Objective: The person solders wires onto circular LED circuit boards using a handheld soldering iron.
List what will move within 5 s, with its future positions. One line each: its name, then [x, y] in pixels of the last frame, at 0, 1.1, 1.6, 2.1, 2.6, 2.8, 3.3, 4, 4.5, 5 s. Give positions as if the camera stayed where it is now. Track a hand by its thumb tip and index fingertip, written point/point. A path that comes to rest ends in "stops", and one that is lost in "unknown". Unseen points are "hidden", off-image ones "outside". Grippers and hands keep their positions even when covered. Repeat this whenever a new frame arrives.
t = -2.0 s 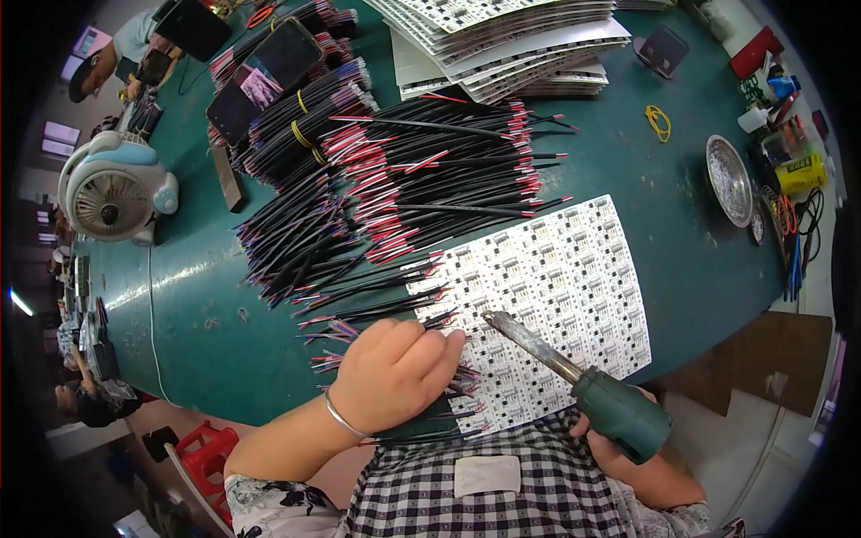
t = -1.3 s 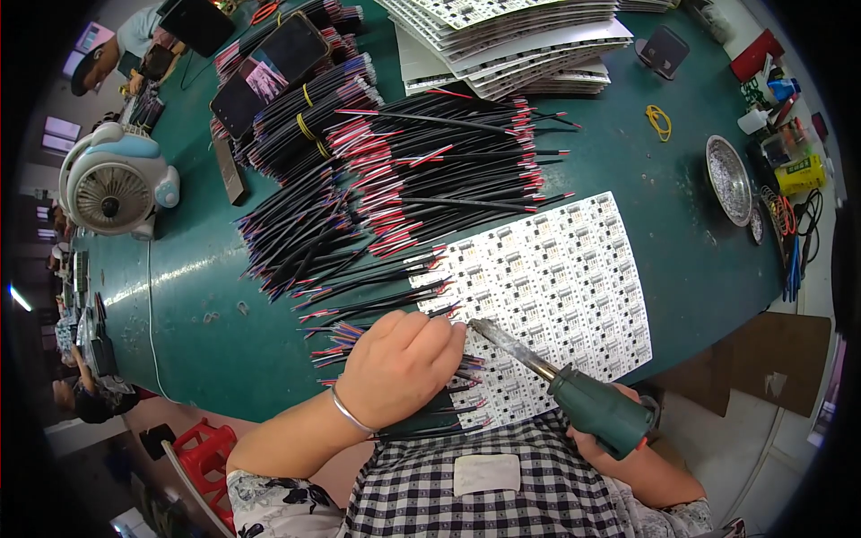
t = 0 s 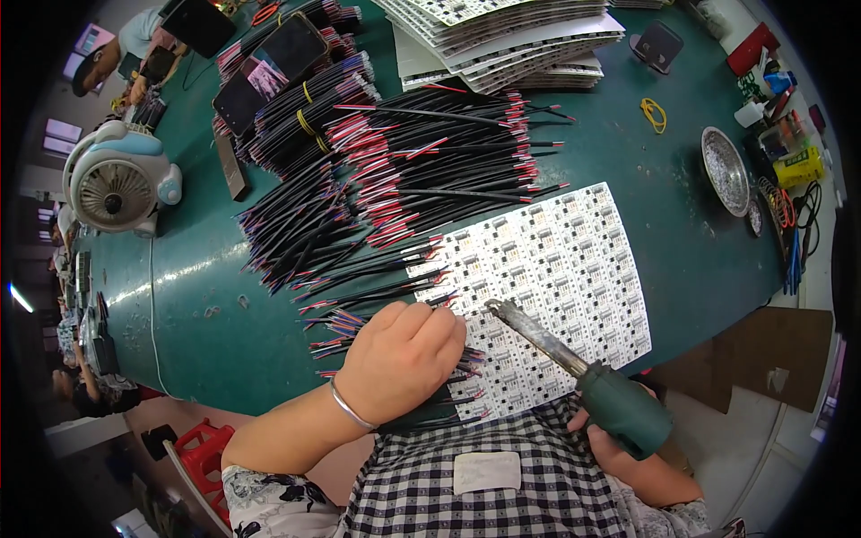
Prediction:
green soldering gun: [603, 390] [583, 400] [595, 404] [583, 406] [605, 405] [614, 401] [598, 414] [583, 419] [591, 421] [581, 425]
bunch of black wires with purple-blue tips: [396, 352] [401, 375] [402, 374] [402, 376] [406, 375] [409, 374] [409, 392] stops
left hand: [441, 347]/[457, 325] [449, 364]/[465, 344] [448, 364]/[463, 341] [448, 364]/[464, 349] [448, 367]/[462, 352] [449, 368]/[465, 348] [449, 389]/[467, 369] [445, 383]/[468, 364] [445, 378]/[468, 362] [449, 383]/[468, 370]
right hand: [575, 429]/[576, 387] [570, 437]/[569, 403] [570, 438]/[572, 413] [572, 441]/[570, 411] [575, 446]/[577, 411] [582, 440]/[585, 410] [582, 450]/[578, 429] [575, 447]/[572, 427] [578, 453]/[574, 433] [576, 453]/[569, 437]

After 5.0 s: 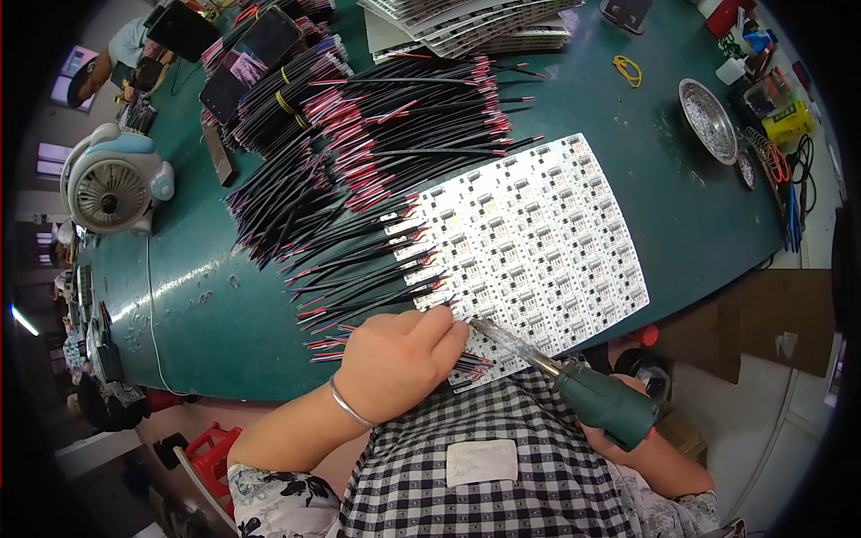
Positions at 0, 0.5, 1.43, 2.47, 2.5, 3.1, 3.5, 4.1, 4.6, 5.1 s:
green soldering gun: [583, 389] [623, 378] [610, 399] [599, 400] [602, 401] [588, 401] [612, 401] [609, 412] [596, 413] [590, 413]
bunch of black wires with purple-blue tips: [397, 355] [380, 358] [396, 378] [404, 374] [404, 374] [403, 373] [408, 374] [411, 401] [419, 406] [418, 406]
left hand: [439, 348]/[457, 332] [427, 352]/[449, 334] [446, 378]/[461, 366] [440, 383]/[463, 350] [440, 383]/[463, 350] [446, 370]/[462, 353] [447, 370]/[465, 354] [455, 386]/[469, 365] [462, 391]/[476, 370] [462, 390]/[476, 371]
right hand: [579, 420]/[571, 402] [613, 420]/[603, 376] [598, 434]/[593, 413] [587, 426]/[579, 409] [588, 424]/[581, 406] [584, 436]/[579, 415] [591, 434]/[587, 413] [599, 440]/[592, 420] [594, 442]/[587, 425] [581, 447]/[580, 426]

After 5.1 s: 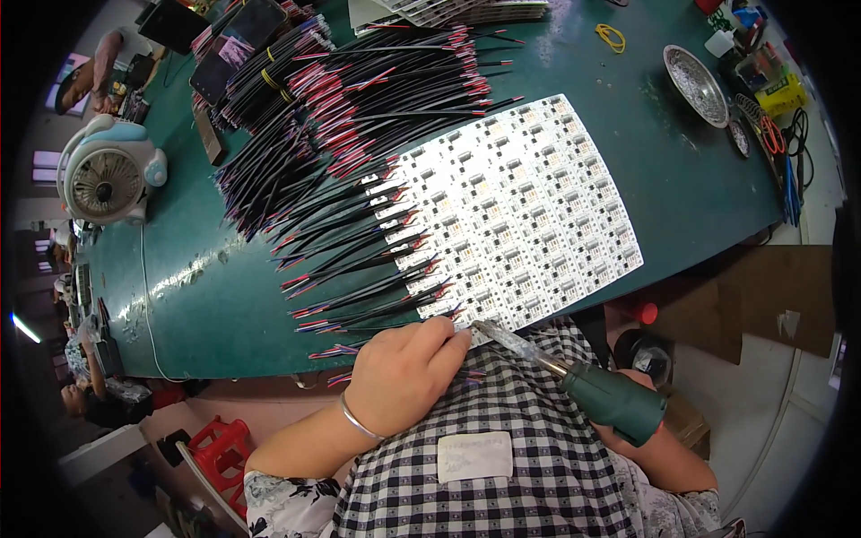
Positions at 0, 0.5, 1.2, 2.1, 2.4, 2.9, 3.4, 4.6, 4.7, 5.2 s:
green soldering gun: [587, 385] [594, 385] [636, 361] [670, 254] [685, 239] [691, 247] [662, 226] [620, 193] [619, 192] [610, 198]
bunch of black wires with purple-blue tips: [404, 375] [398, 367] [404, 364] [254, 153] hidden hidden hidden hidden hidden hidden
bunch of black wires with red-white tips: hidden hidden hidden hidden hidden [356, 45] [180, 258] [366, 206] [366, 205] [364, 195]
left hand: [449, 358]/[464, 337] [442, 351]/[461, 338] [446, 361]/[465, 340] [261, 127]/[256, 110] [376, 81]/[381, 51] [393, 40]/[392, 16] [144, 265]/[136, 247] [408, 202]/[414, 179] [406, 203]/[415, 179] [396, 195]/[415, 170]
right hand: [579, 421]/[577, 398] [592, 416]/[585, 396] [600, 415]/[601, 370] [664, 298]/[643, 271] [676, 278]/[661, 240] [682, 289]/[657, 261] [656, 273]/[648, 229] [622, 245]/[605, 196] [617, 246]/[602, 197] [605, 250]/[594, 200]

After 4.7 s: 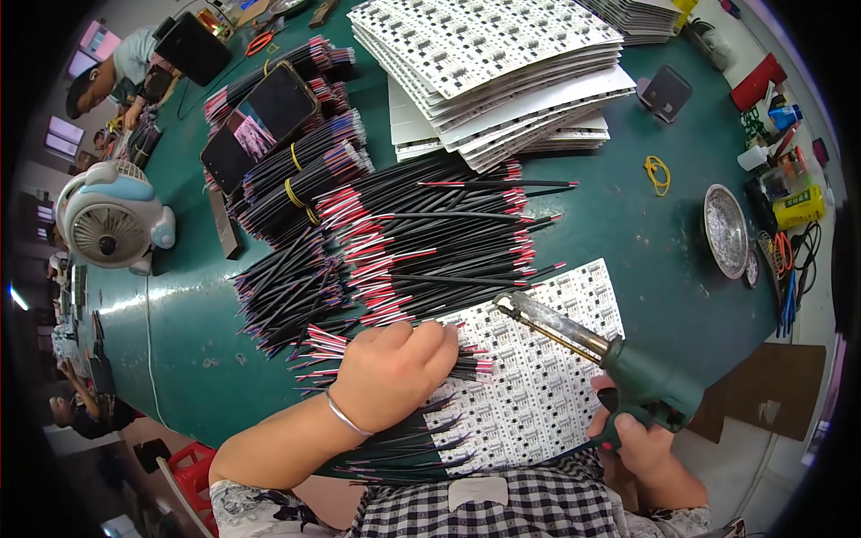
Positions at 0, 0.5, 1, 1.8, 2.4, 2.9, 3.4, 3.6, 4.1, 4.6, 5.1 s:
green soldering gun: [630, 369] [621, 373] [613, 375] [588, 379] [602, 382] [586, 388] [601, 389] [594, 390] [587, 391] [618, 391] [625, 389]
bunch of black wires with red-white tips: [397, 355] [398, 351] [406, 361] [404, 349] [402, 345] [403, 347] [405, 346] [404, 346] [403, 341] [403, 341] [387, 385]
left hand: [436, 356]/[447, 336] [428, 354]/[449, 333] [442, 362]/[454, 341] [440, 351]/[460, 328] [441, 347]/[457, 329] [442, 349]/[460, 332] [441, 349]/[460, 331] [440, 350]/[459, 334] [439, 349]/[459, 337] [440, 348]/[459, 336] [428, 400]/[461, 375]
right hand: [615, 422]/[614, 366] [605, 424]/[606, 367] [595, 428]/[594, 382] [573, 433]/[579, 398] [587, 431]/[584, 393] [577, 432]/[580, 398] [579, 437]/[580, 408] [579, 438]/[583, 400] [573, 441]/[578, 409] [588, 436]/[589, 403] [602, 438]/[610, 380]

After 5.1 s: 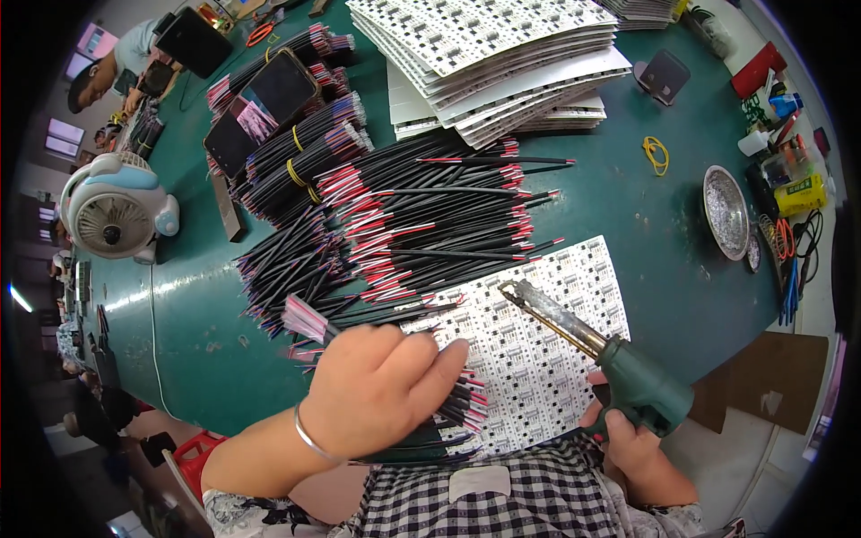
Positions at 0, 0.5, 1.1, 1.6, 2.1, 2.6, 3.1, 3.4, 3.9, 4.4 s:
green soldering gun: [624, 369] [611, 380] [585, 387] [591, 395] [581, 395] [589, 403] [580, 403] [594, 404] [609, 409] [591, 423]
bunch of black wires with red-white tips: [385, 360] [404, 352] [407, 349] [406, 347] [408, 348] [408, 347] [407, 343] [407, 343] [401, 395] [414, 375]
left hand: [426, 376]/[458, 350] [446, 358]/[464, 338] [445, 351]/[465, 328] [445, 349]/[463, 330] [448, 347]/[466, 330] [447, 349]/[467, 331] [447, 347]/[464, 334] [448, 348]/[466, 332] [437, 387]/[457, 365] [451, 375]/[470, 354]
right hand: [602, 418]/[609, 360] [594, 433]/[600, 379] [568, 434]/[571, 407] [577, 427]/[578, 397] [575, 428]/[576, 402] [575, 432]/[575, 408] [570, 440]/[573, 410] [573, 438]/[574, 409] [583, 450]/[585, 407] [569, 453]/[574, 417]

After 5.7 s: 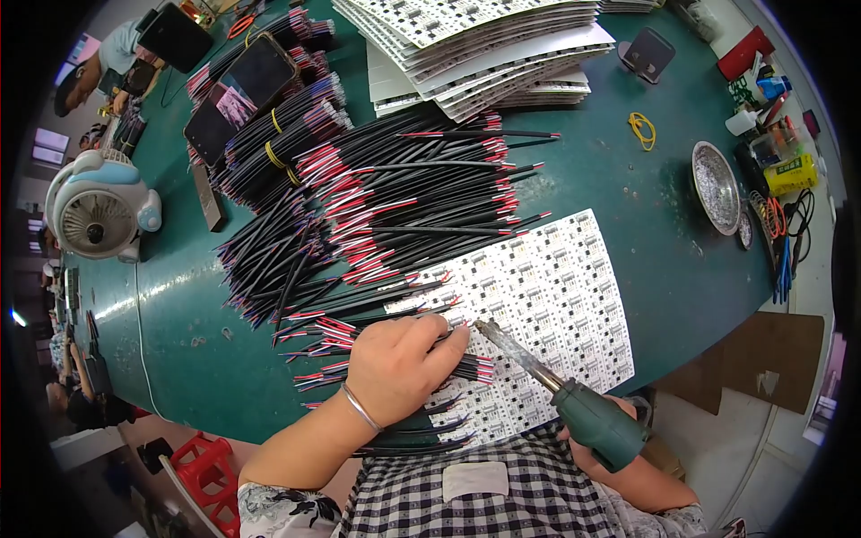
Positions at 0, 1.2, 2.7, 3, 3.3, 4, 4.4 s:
green soldering gun: [576, 405] [591, 412] [587, 416] [582, 414] [577, 414] [582, 418] [590, 419]
bunch of black wires with red-white tips: [404, 354] [404, 351] [407, 375] stops
left hand: [443, 350]/[464, 333] [444, 351]/[465, 335] [455, 372]/[470, 352] stops

